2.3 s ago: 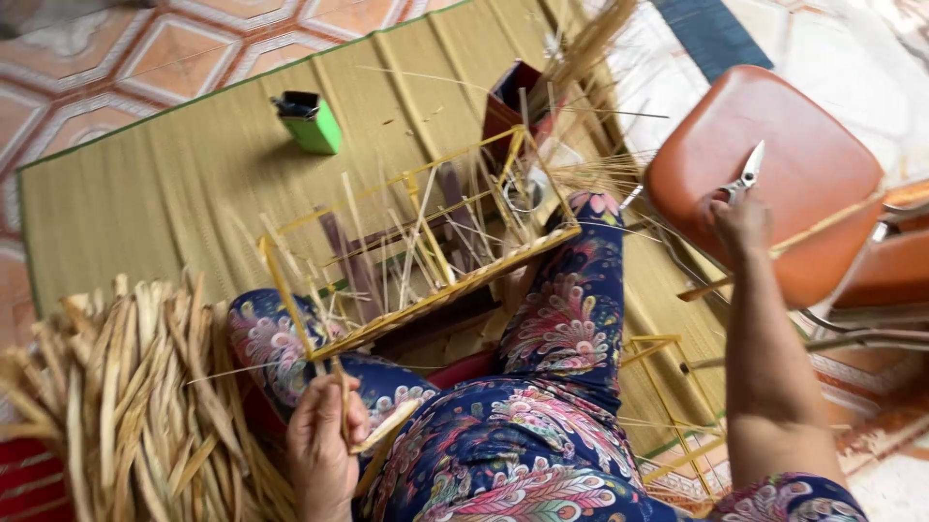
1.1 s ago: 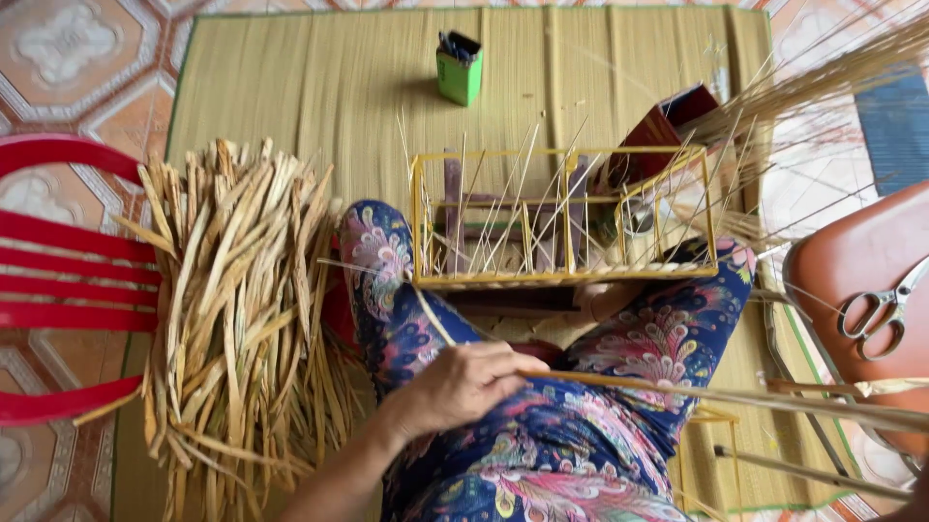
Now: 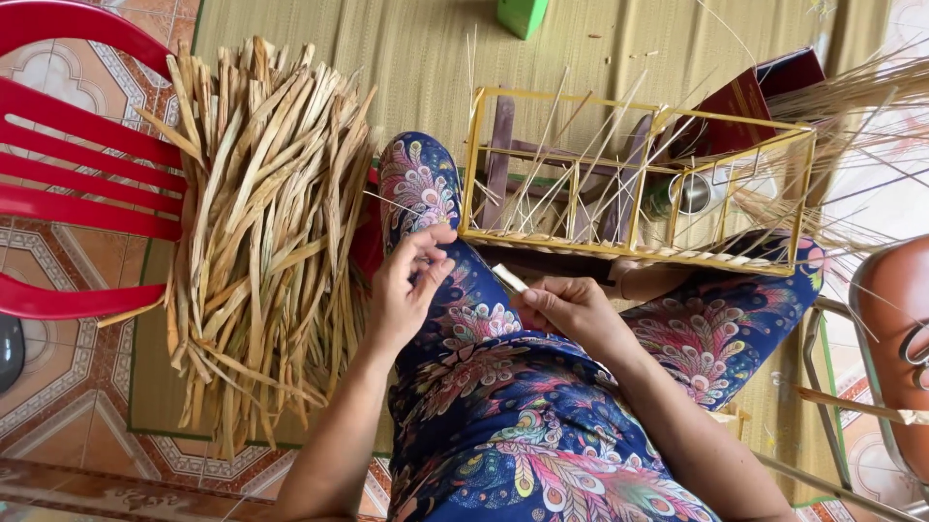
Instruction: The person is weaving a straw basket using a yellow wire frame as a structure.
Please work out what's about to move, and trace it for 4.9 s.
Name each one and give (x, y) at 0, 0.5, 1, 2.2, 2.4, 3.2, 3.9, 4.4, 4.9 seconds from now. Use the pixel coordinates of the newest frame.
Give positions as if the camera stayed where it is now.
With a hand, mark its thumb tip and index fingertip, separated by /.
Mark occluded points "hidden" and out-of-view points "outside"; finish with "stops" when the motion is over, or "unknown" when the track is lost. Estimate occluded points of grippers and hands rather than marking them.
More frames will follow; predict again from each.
long flat dried straw strand: (514, 281) (502, 268) (497, 264) (487, 256) (488, 256) (547, 359) (555, 78) (535, 82) (411, 28)
left hand: (457, 264)/(453, 237) (466, 247)/(460, 208) (475, 241)/(461, 216) (456, 227)/(467, 227) (440, 230)/(449, 230) (476, 227)/(476, 220) (473, 236)/(467, 233) (478, 229)/(469, 226) (472, 227)/(465, 224)
right hand: (530, 291)/(515, 303) (516, 276)/(505, 296) (512, 272)/(500, 289) (495, 259)/(486, 272) (497, 269)/(497, 276) (626, 506)/(602, 488) outside (598, 1)/(598, 24) (470, 91)/(489, 101)

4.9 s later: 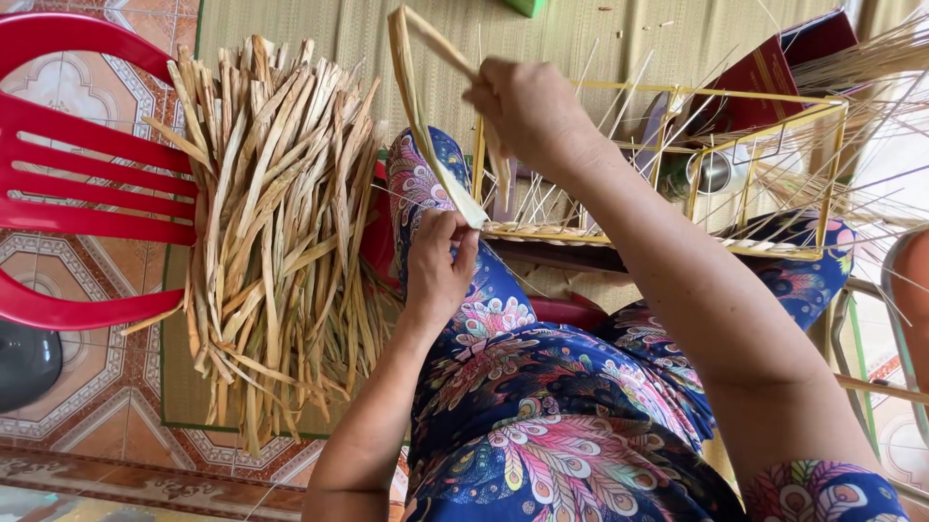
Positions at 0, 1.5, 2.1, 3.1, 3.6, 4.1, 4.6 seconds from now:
long flat dried straw strand: (402, 29) (519, 82) (509, 87) (509, 88) (498, 86) (515, 93) (520, 95)
right hand: (468, 92)/(489, 101) (492, 103)/(507, 97) (487, 112)/(500, 103) (491, 116)/(501, 99) (477, 158)/(489, 162) (536, 178)/(549, 168) (506, 269)/(493, 247)

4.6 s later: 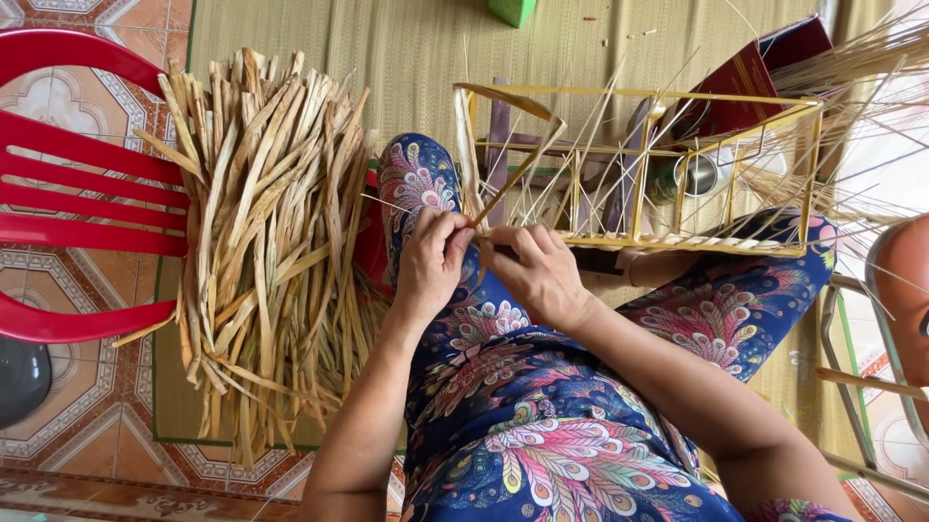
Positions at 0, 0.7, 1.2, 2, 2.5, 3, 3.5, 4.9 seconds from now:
long flat dried straw strand: (508, 97) (494, 339) (603, 388) (621, 106) (512, 82) (466, 85) (477, 80) (475, 69)
left hand: (471, 230)/(466, 227) (469, 228)/(462, 218) (468, 232)/(459, 218) (470, 239)/(479, 228) (489, 243)/(495, 232) (483, 234)/(486, 228) (494, 243)/(478, 233) (485, 243)/(484, 230)
right hand: (499, 270)/(486, 248) (574, 504)/(554, 509) (504, 353)/(483, 339) unknown

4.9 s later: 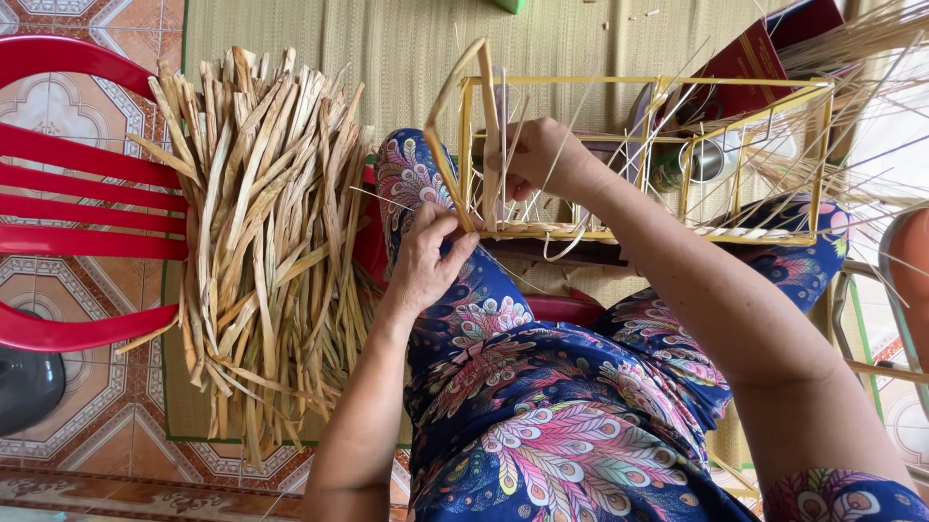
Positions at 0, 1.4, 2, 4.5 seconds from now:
long flat dried straw strand: (462, 65) (469, 68) (482, 204) (527, 89)
left hand: (479, 241)/(478, 227) (468, 226)/(476, 216) (469, 222)/(474, 219) (493, 234)/(479, 219)
right hand: (494, 158)/(495, 159) (499, 254)/(495, 256) (503, 330)/(499, 342) outside/(582, 6)

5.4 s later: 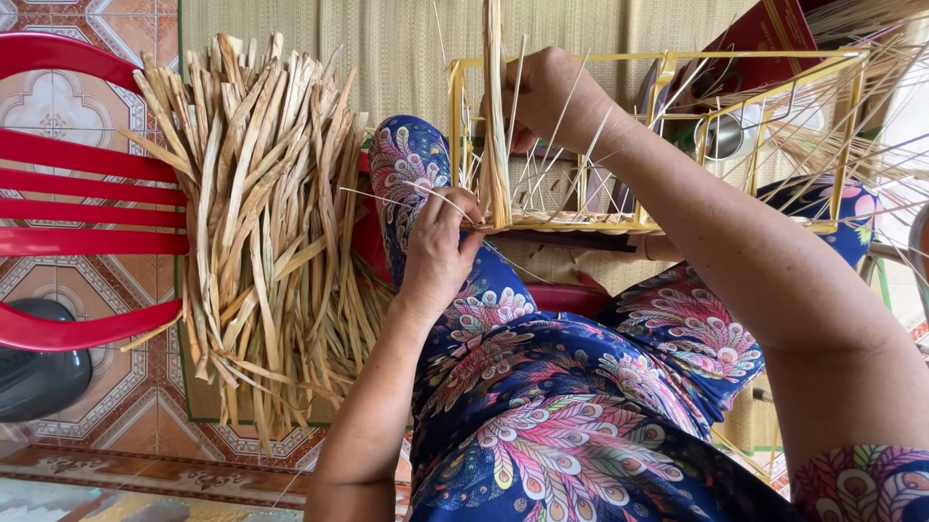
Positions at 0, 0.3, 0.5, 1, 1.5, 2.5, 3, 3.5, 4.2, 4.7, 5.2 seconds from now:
long flat dried straw strand: (493, 87) (483, 81) (475, 90) (493, 110) (485, 290) (660, 254) (446, 71) (523, 69) (533, 63) (520, 67) (512, 115)
left hand: (485, 233)/(473, 215) (478, 236)/(479, 213) (489, 229)/(486, 219) (479, 222)/(473, 220) (478, 217)/(471, 217) (461, 236)/(463, 224) (492, 226)/(491, 210) (487, 208)/(479, 201) (499, 226)/(484, 213) (497, 225)/(483, 204) (482, 214)/(475, 165)
right hand: (497, 99)/(491, 107) (490, 101)/(489, 112) (483, 140)/(481, 144) (541, 304)/(536, 277) (509, 398)/(516, 392) (897, 278)/(841, 258) unknown

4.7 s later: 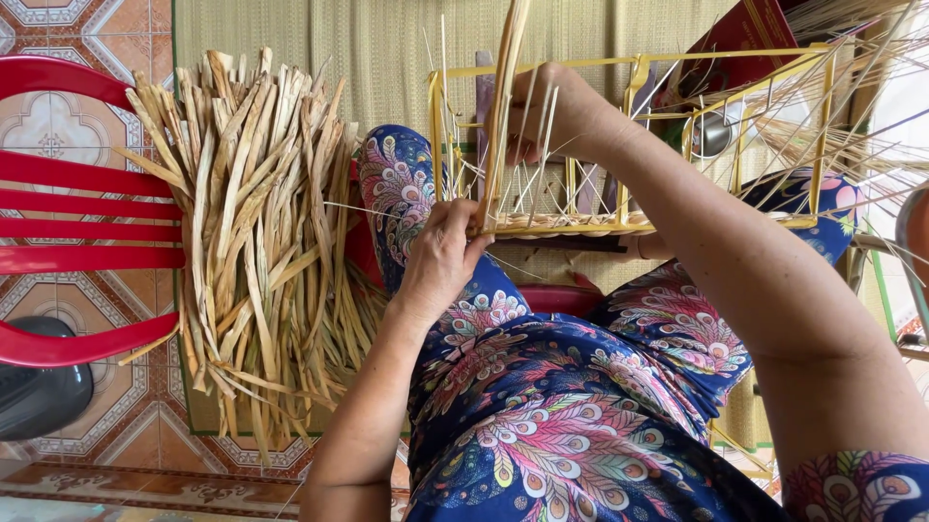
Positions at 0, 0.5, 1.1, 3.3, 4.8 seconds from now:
long flat dried straw strand: (504, 80) (498, 127) (492, 268) (512, 75) (486, 151)
left hand: (489, 233)/(474, 214) (473, 224)/(463, 177) (468, 221)/(457, 189) (499, 238)/(487, 224) (490, 225)/(484, 221)
right hand: (499, 118)/(501, 125) (637, 85)/(635, 71) (508, 342)/(504, 335) unknown

